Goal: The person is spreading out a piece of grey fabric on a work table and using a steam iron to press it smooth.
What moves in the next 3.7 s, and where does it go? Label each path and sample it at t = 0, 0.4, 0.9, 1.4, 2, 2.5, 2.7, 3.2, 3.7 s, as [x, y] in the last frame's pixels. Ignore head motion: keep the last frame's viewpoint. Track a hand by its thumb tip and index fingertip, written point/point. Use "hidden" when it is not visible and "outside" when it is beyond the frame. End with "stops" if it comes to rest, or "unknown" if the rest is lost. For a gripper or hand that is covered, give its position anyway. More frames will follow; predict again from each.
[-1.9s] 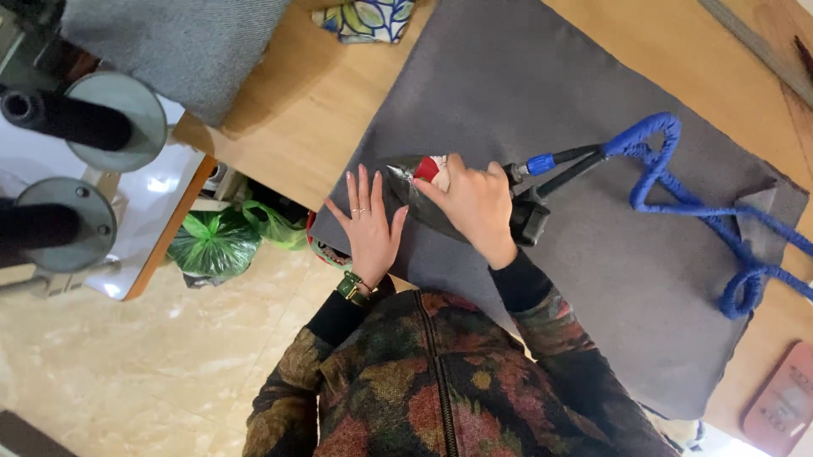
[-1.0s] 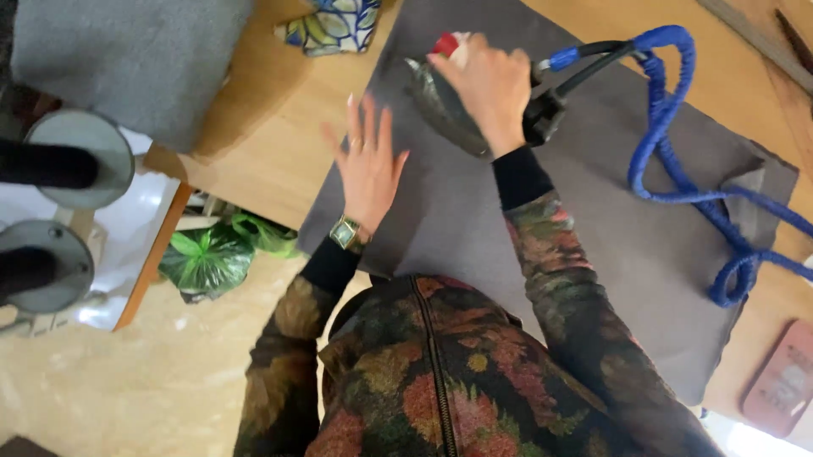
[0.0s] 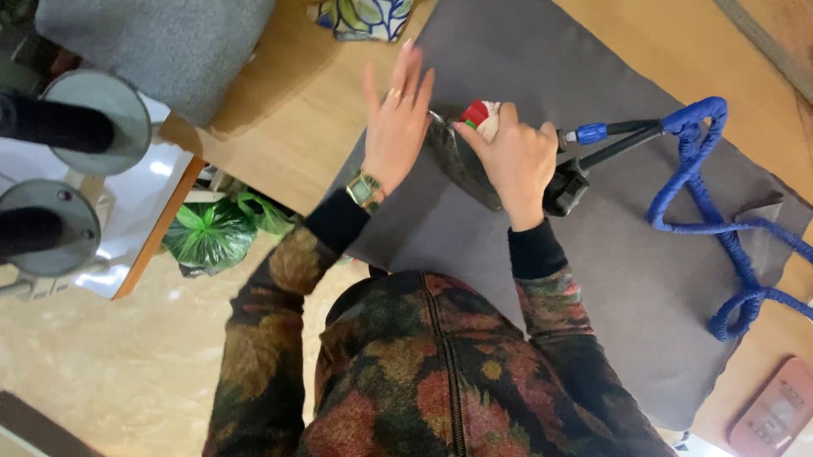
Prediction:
steam iron with red handle and blue hose: [493, 155] [507, 88] [522, 41] [534, 16] [539, 15] [510, 84] [474, 158] [474, 110] [474, 144]
left hand: [426, 104]/[431, 66] [438, 163]/[415, 123] [437, 164]/[414, 125] [436, 165]/[413, 126] [434, 167]/[414, 126] [418, 147]/[401, 116] [403, 139]/[382, 108] [391, 136]/[370, 109] [392, 136]/[373, 110]
right hand: [454, 121]/[505, 132] [480, 35]/[524, 50] outside outside outside [479, 36]/[519, 42] [434, 135]/[477, 134] [439, 79]/[480, 82] [432, 117]/[477, 117]

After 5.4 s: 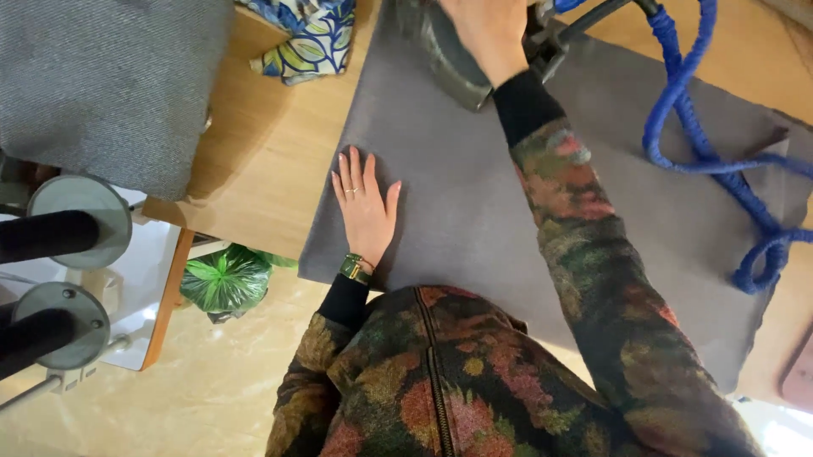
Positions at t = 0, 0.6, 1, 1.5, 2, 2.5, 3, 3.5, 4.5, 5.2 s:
steam iron with red handle and blue hose: hidden [500, 239] [559, 125] [561, 84] [564, 43] [569, 39] [549, 140] [569, 270] [647, 76] [631, 103]
left hand: [400, 183]/[371, 157] [393, 179]/[372, 155] [401, 181]/[378, 157] [441, 210]/[417, 169] [448, 222]/[425, 166] [452, 223]/[423, 162] [447, 220]/[426, 167] [466, 229]/[452, 188] [494, 252]/[491, 204] [485, 271]/[485, 223]

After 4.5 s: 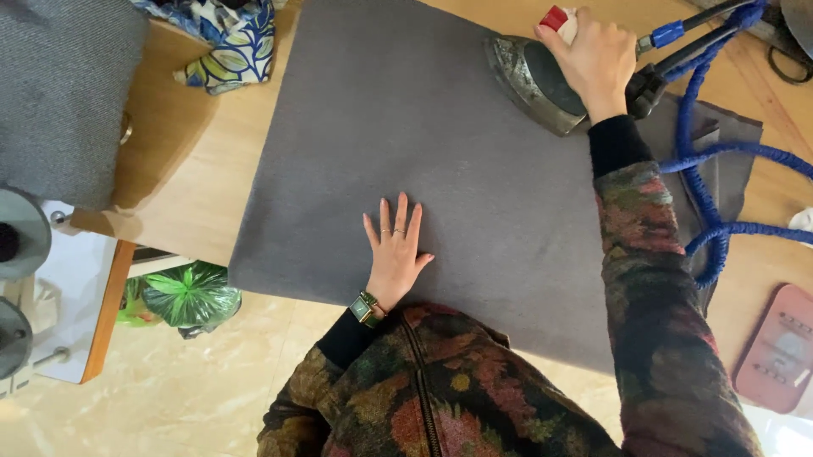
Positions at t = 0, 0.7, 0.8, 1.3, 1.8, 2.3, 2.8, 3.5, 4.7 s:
steam iron with red handle and blue hose: [561, 76] [545, 102] [532, 132] [474, 212] [479, 76] [475, 69] [473, 47] [444, 145] [412, 111]
left hand: [431, 254]/[418, 206] [423, 274]/[416, 225] [419, 274]/[411, 227] [382, 274]/[354, 225] [382, 278]/[358, 234] [393, 272]/[358, 230] [390, 264]/[360, 226] [382, 257]/[349, 220] [341, 244]/[303, 217]
right hand: [539, 26]/[579, 30] [518, 59]/[554, 64] [499, 101]/[536, 96] [433, 203]/[473, 195] [449, 22]/[490, 34] [445, 18]/[487, 24] outside [407, 117]/[449, 111] [365, 84]/[402, 67]

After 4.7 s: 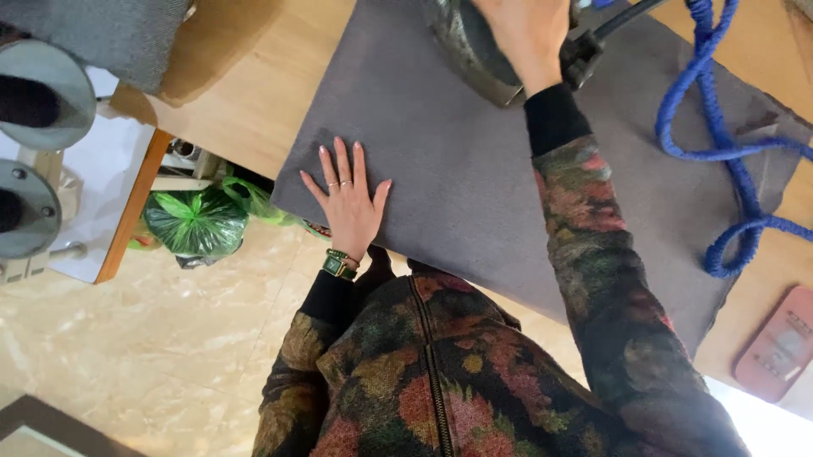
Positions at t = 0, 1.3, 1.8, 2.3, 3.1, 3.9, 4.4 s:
steam iron with red handle and blue hose: [495, 44] hidden [632, 32] [592, 195] [673, 196] hidden hidden
left hand: [392, 178]/[358, 143] [461, 206]/[436, 167] [479, 231]/[459, 194] [484, 241]/[467, 200] [529, 269]/[530, 230] [561, 286]/[561, 255] [566, 287]/[572, 256]

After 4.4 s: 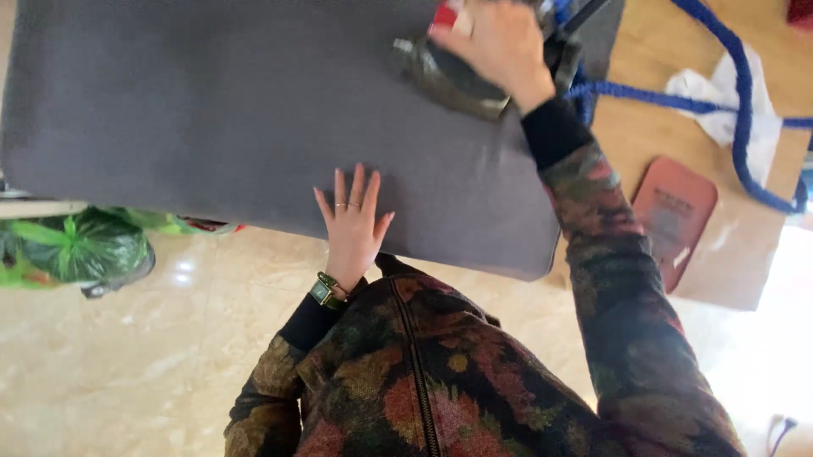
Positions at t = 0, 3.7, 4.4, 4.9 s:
steam iron with red handle and blue hose: hidden [547, 105] [521, 209] [563, 150]

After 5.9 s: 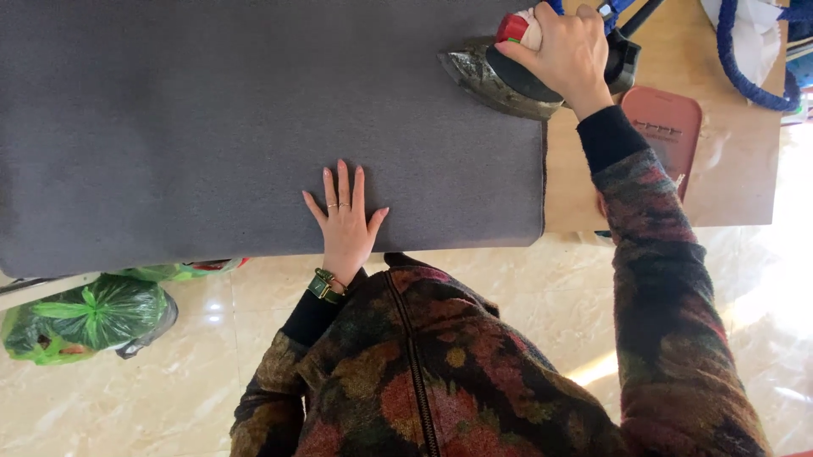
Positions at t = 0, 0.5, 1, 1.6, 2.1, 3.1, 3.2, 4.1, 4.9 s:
steam iron with red handle and blue hose: [523, 69] [523, 98] [545, 163] [654, 162] stops
large grey fabric piece: [267, 104] [267, 104] [267, 104] [267, 104] [267, 104] [272, 77] [277, 60] [248, 18] [238, 61]
left hand: [388, 207]/[360, 168] [390, 205]/[363, 167] [376, 189]/[344, 155] [312, 172]/[267, 150] [77, 133]/[21, 134] outside outside [3, 159]/outside outside
right hand: [498, 43]/[539, 23] [489, 86]/[530, 62] [537, 135]/[546, 141] [679, 120]/[682, 129] [568, 107]/[580, 89] outside outside [505, 153]/[542, 141] [556, 188]/[569, 194]

